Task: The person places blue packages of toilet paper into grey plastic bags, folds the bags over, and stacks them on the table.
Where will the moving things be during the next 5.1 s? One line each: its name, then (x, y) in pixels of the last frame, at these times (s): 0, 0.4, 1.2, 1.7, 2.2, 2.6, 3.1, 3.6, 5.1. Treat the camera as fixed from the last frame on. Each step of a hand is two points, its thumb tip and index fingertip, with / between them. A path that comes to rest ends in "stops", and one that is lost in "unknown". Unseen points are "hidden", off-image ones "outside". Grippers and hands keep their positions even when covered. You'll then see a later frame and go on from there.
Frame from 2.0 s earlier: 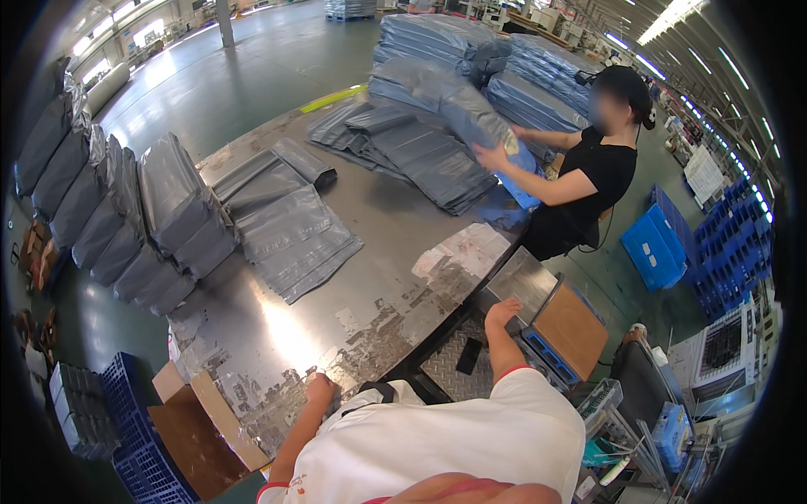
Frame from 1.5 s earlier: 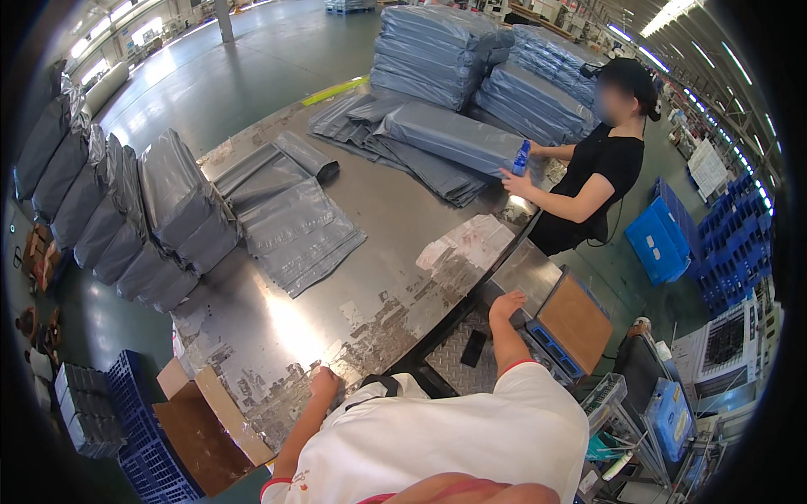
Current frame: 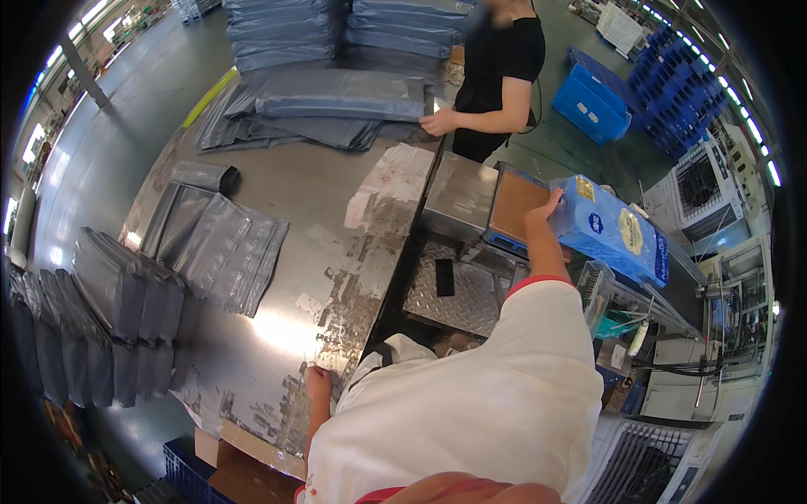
blue toilet paper package: (610, 232) (580, 216) (332, 216) (323, 223) (300, 241) (280, 307) (291, 317) (291, 317) hidden
grey plastic bag: (217, 242) (217, 242) (217, 242) (217, 242) (217, 242) (217, 242) (217, 242) (191, 231) (242, 283)
left hand: (325, 372)/(321, 372) (325, 372)/(322, 373) (337, 369)/(333, 367) (329, 306)/(329, 296) (305, 310)/(285, 307) (322, 386)/(315, 381) (222, 328)/(212, 320) (194, 276)/(190, 273) (303, 346)/(299, 340)
right hand: (543, 213)/(548, 200) (522, 213)/(524, 203) (300, 145)/(299, 141) (384, 232)/(376, 237) (343, 241)/(330, 263) (327, 313)/(327, 308) (251, 238)/(254, 234) (226, 217)/(226, 215) (324, 343)/(333, 340)

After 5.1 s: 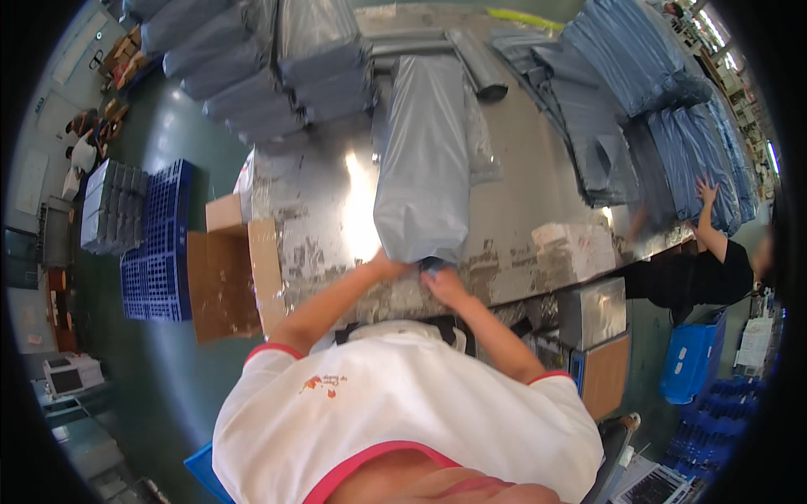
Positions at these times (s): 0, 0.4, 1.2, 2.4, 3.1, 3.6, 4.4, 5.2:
grey plastic bag: (424, 164) (419, 176) (419, 173) (422, 122) (311, 10) stops
left hand: (411, 260)/(413, 252) (347, 311)/(353, 315) (364, 267)/(393, 263) (389, 181)/(384, 167) (278, 52)/(276, 50) (367, 227)/(369, 227) (367, 266)/(382, 285) (367, 266)/(383, 284)
right hand: (424, 278)/(429, 282) (458, 281)/(454, 285) (461, 279)/(441, 276) (470, 194)/(462, 184) (366, 16)/(363, 20) (424, 245)/(421, 242) (483, 265)/(464, 280) (484, 264)/(465, 279)

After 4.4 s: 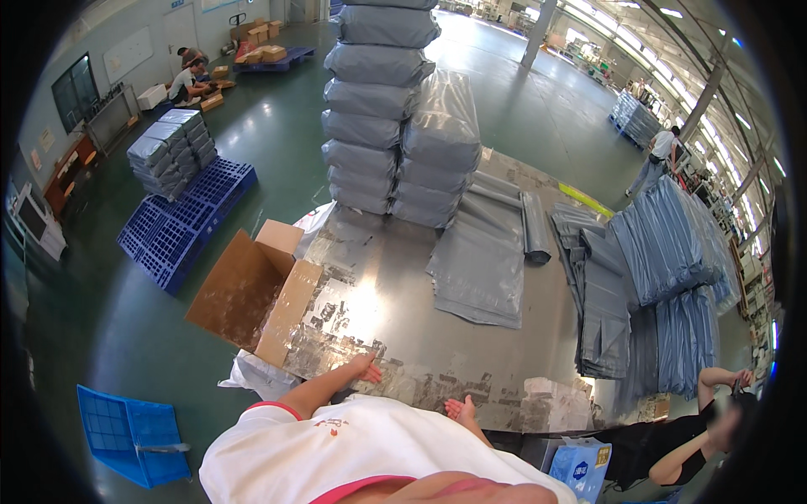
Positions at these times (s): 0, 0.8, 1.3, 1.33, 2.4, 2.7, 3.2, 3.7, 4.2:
blue toilet paper package: (579, 471) (579, 471) (579, 471) (579, 471) (579, 471) (582, 503) (588, 486) (564, 386) (539, 377)
left hand: (375, 352)/(379, 374) (375, 352)/(380, 374) (375, 353)/(380, 374) (375, 353)/(380, 374) (365, 349)/(370, 371) (365, 351)/(369, 372) (366, 351)/(369, 372) (369, 361)/(368, 370) (419, 369)/(419, 372)
right hand: (471, 394)/(449, 401) (473, 394)/(451, 400) (472, 394)/(451, 401) (472, 394)/(450, 401) (474, 400)/(478, 399) (575, 448)/(582, 444) (526, 445)/(527, 445) (586, 311)/(585, 312) (526, 408)/(513, 402)

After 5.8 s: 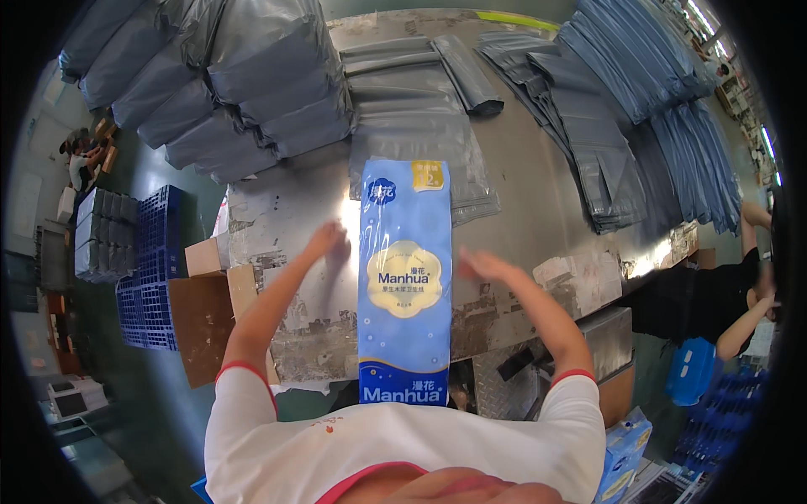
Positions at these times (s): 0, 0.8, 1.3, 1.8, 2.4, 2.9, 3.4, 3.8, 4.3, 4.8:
grey plastic bag: (416, 132) (407, 128) (407, 123) (413, 122) (410, 231) (411, 199) (399, 210) (399, 210) (400, 202) (403, 216)
left hand: (337, 236)/(336, 230) (366, 181)/(361, 171) (365, 201)/(360, 200) (365, 186)/(362, 187) (357, 346)/(354, 344) (407, 317)/(408, 314) (344, 335)/(348, 338) (206, 349)/(196, 345) (356, 304)/(377, 295) (343, 312)/(341, 310)
right hand: (460, 247)/(458, 264) (464, 185)/(466, 183) (461, 190)/(468, 182) (456, 201)/(461, 201) (452, 348)/(457, 344) (414, 332)/(421, 331) (437, 346)/(432, 347) (437, 344)/(437, 339) (448, 315)/(432, 309) (466, 316)/(463, 315)

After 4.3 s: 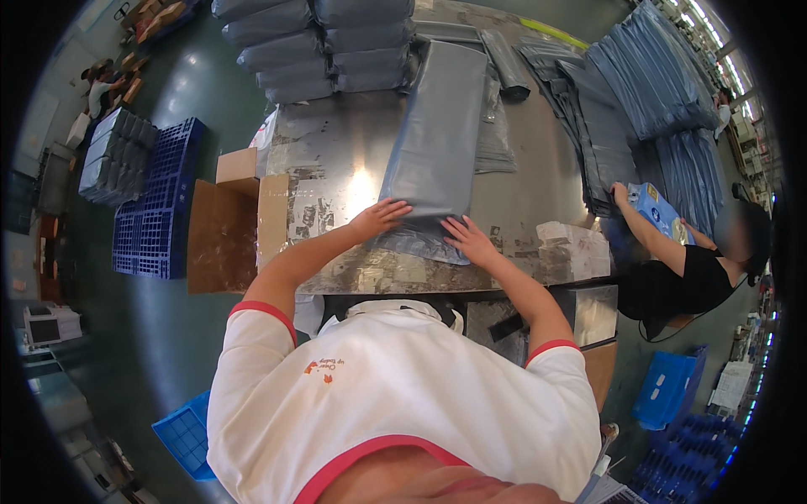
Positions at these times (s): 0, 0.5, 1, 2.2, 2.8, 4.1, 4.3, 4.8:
grey plastic bag: (438, 145) (439, 156) (441, 151) outside stops
left hand: (384, 222)/(405, 216) (371, 226)/(368, 227) (397, 190)/(404, 196) (338, 23)/(339, 21) (358, 244)/(365, 260) (346, 231)/(364, 255) stops
right hand: (463, 246)/(450, 238) (477, 252)/(473, 253) (477, 211)/(461, 211) (390, 6)/outside (398, 200)/(397, 199) (477, 238)/(456, 254) stops

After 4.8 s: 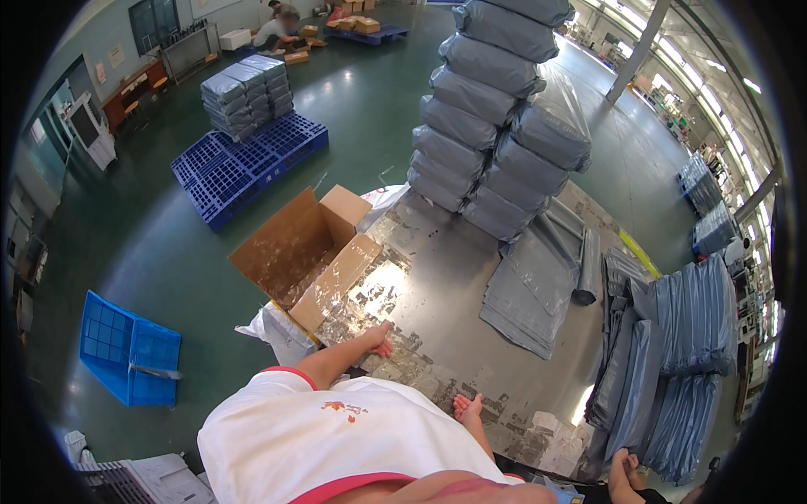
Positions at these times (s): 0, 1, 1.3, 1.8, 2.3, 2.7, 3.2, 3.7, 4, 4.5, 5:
left hand: (389, 323)/(389, 350) (389, 324)/(388, 350) (389, 324)/(389, 350) (389, 324)/(389, 350) (388, 324)/(389, 350) (389, 324)/(388, 351) (388, 323)/(389, 350) (389, 325)/(389, 350) (388, 325)/(388, 350) (384, 319)/(381, 344) (380, 313)/(375, 338)
right hand: (483, 393)/(458, 396) (483, 394)/(457, 397) (483, 394)/(458, 396) (483, 394)/(458, 397) (482, 394)/(458, 397) (482, 394)/(457, 397) (482, 394)/(457, 397) (482, 394)/(457, 397) (481, 394)/(455, 397) (475, 392)/(448, 393) (488, 433)/(476, 427)

